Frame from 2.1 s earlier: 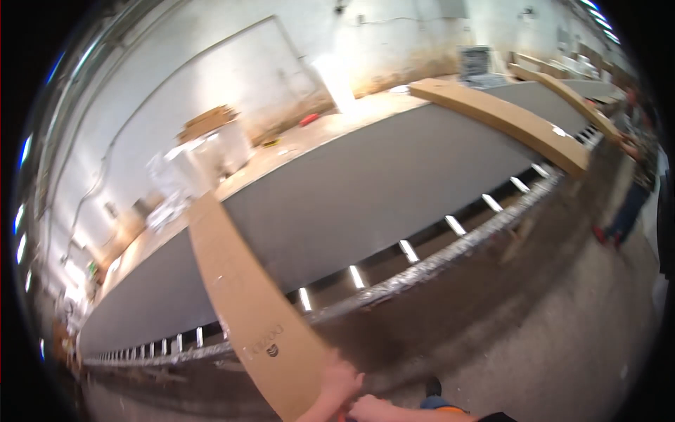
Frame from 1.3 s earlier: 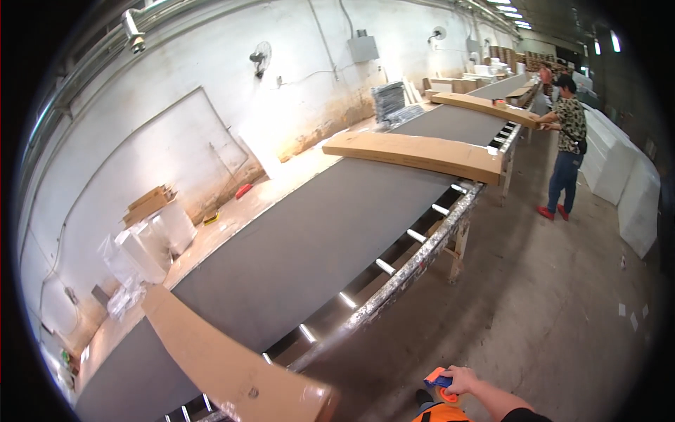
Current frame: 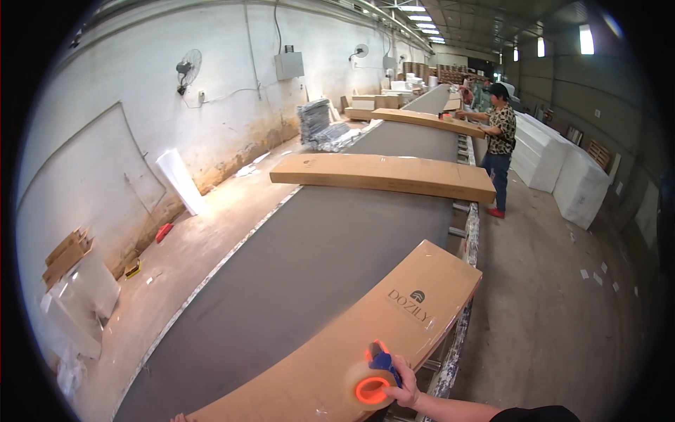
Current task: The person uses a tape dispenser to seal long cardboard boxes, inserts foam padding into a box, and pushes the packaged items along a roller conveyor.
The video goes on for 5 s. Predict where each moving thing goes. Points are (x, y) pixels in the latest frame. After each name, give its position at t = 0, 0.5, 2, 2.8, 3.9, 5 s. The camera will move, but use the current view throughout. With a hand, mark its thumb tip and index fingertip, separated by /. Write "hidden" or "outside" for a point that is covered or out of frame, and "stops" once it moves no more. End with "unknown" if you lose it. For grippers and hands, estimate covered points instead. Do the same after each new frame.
long sealed cardboard box: (311, 375) (316, 356) outside outside (359, 413) (276, 405)
orange and blue tape dispenser: (373, 381) (361, 344) outside outside outside (259, 389)
left hand: (194, 419)/(183, 414) outside outside outside outside outside
right hand: (385, 390)/(390, 352) (365, 346)/(359, 318) outside outside (466, 388)/(452, 391) (288, 405)/(273, 378)

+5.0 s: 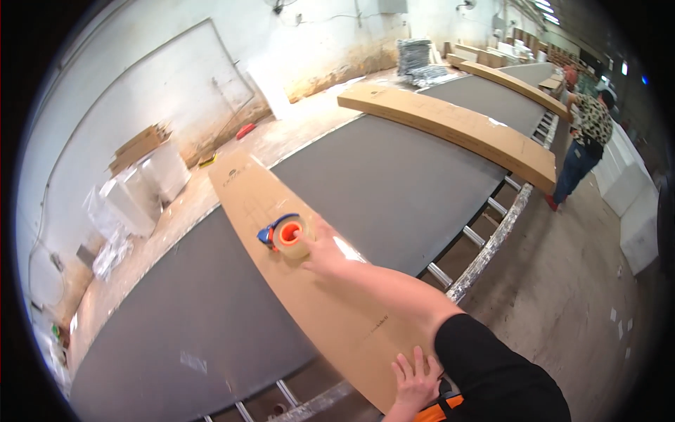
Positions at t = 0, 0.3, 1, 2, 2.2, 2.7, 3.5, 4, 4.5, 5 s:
long sealed cardboard box: (295, 264) (294, 255) (307, 280) (292, 308) (293, 301) (291, 296) (284, 272) (266, 317) (276, 315) (301, 329)
orange and blue tape dispenser: (287, 234) (302, 261) (404, 323) (439, 390) (417, 388) (485, 409) (426, 419) (385, 421) (430, 369) outside
left hand: (435, 380)/(431, 358) (427, 381)/(420, 361) (421, 386)/(413, 357) (401, 394)/(420, 358) (395, 393)/(413, 357) (371, 417)/(373, 386) (344, 409)/(315, 382) outside/(312, 407) outside/(306, 414) outside/(401, 407)
right hand: (305, 265)/(303, 237) (316, 291)/(320, 272) (405, 320)/(408, 288) (434, 395)/(431, 385) (421, 402)/(421, 392) (477, 419)/(479, 409) outside/(348, 419) outside (431, 362)/(411, 352) outside

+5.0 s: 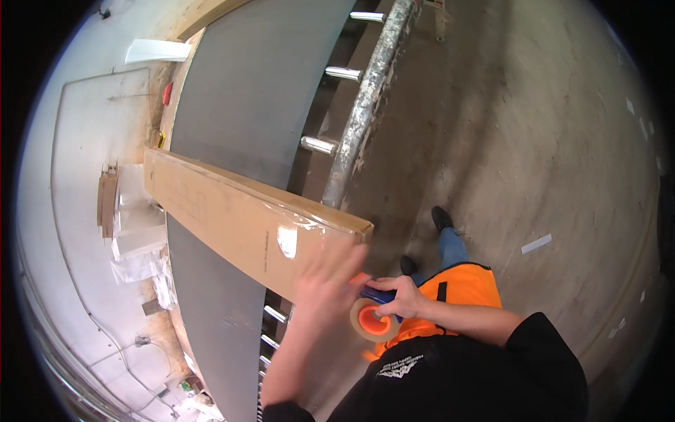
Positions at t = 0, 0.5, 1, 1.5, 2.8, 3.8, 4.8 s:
long sealed cardboard box: (227, 216) (231, 257) (235, 266) (240, 277) (228, 281) (218, 292) (203, 289)
orange and blue tape dispenser: (373, 312) (345, 347) (303, 315) (346, 327) (431, 310) (338, 343) (498, 332)
left hand: (365, 279)/(358, 250) (364, 259)/(362, 249) (333, 311)/(347, 294) (329, 333)/(331, 299) (328, 305)/(322, 295) (301, 320)/(287, 302) (336, 307)/(327, 306)
right hand: (378, 315)/(367, 287) (349, 349)/(347, 325) (308, 330)/(305, 313) (355, 330)/(353, 308) (427, 319)/(434, 299) (354, 354)/(348, 346) (494, 340)/(501, 333)

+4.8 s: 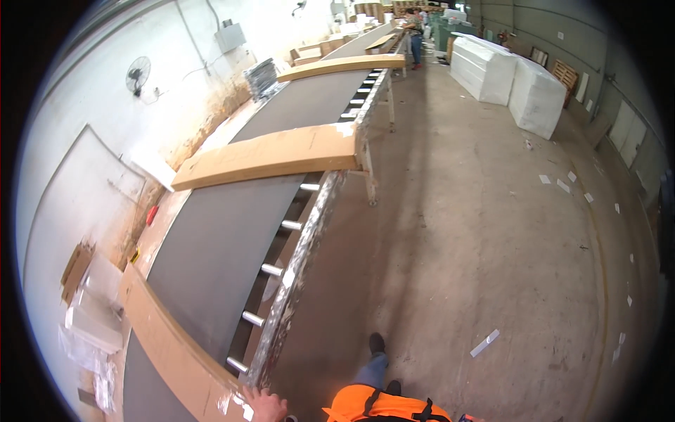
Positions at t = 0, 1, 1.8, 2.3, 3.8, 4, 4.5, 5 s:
long sealed cardboard box: (169, 353) hidden hidden hidden hidden (385, 13) stops
orange and blue tape dispenser: (465, 418) hidden (459, 149) hidden (426, 54) (415, 43) (352, 45) (368, 39)
long cardboard box with white label: (264, 153) (278, 143) hidden hidden (369, 25) stops
left hand: (284, 401)/(276, 400) (322, 179)/(329, 184) (367, 134)/(366, 136) (400, 83)/(398, 94) (419, 56)/(414, 52) (420, 56)/(417, 52) (349, 57)/(345, 55) (362, 48)/(358, 47)
right hand: outside/(470, 418) (474, 323)/(481, 328) (456, 158)/(464, 157) (472, 166)/(478, 174) (427, 63)/(431, 64) (416, 51)/(419, 56) (426, 60)/(433, 63) (441, 72)/(445, 75)

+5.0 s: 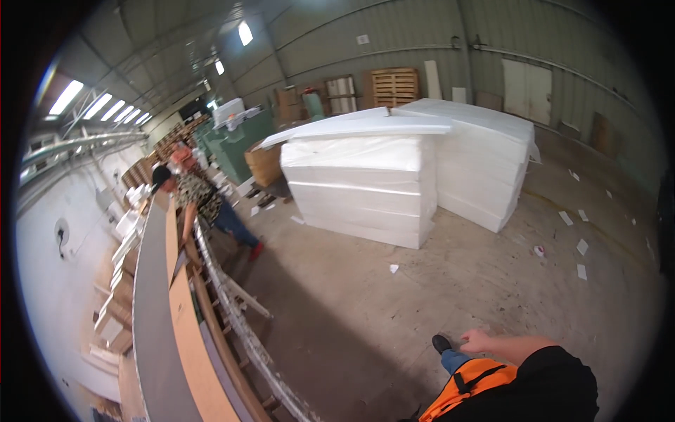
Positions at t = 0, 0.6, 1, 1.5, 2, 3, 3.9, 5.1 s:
long white foam sheet: (359, 128) (359, 128) (359, 128) (359, 128) (372, 116) (376, 125) (311, 164) outside
left hand: outside (335, 331)/(313, 329) (346, 257)/(334, 259) (368, 253)/(358, 256) (393, 218)/(384, 225) (412, 146)/(408, 153) (350, 148)/(340, 158) (340, 372)/(339, 382)
right hand: (461, 350)/(462, 338) (479, 274)/(479, 273) (491, 238)/(489, 242) (463, 144)/(471, 151) (443, 128)/(453, 134) (447, 142)/(454, 144) (421, 133)/(417, 132) (259, 353)/(256, 363)

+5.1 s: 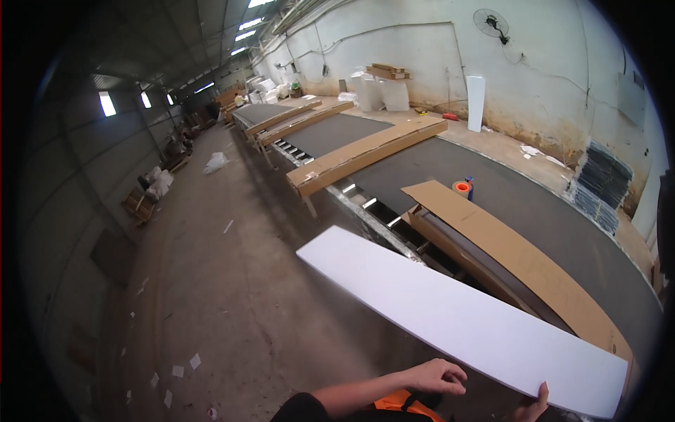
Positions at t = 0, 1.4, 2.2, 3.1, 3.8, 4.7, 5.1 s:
long white foam sheet: (464, 322) (511, 323) (473, 335) (473, 335) hidden hidden hidden
long cardboard box with open lid: (517, 269) (560, 281) (558, 294) (502, 255) (502, 255) (494, 254) (476, 277)
long gray-brown panel: (496, 269) (496, 269) (569, 291) (501, 255) (547, 298) (481, 264) (481, 264)
left hand: (463, 384)/(465, 376) (501, 220)/(501, 202) (493, 223)/(496, 202) (461, 243)/(447, 221) (410, 213)/(395, 210) (401, 200)/(390, 191) (434, 163)/(435, 155)
right hand: (543, 386)/(546, 376) (561, 345)/(562, 345) (574, 319)/(574, 327) (567, 337)/(580, 351) (546, 338)/(557, 346) (535, 343)/(545, 336) (538, 349)/(543, 346)

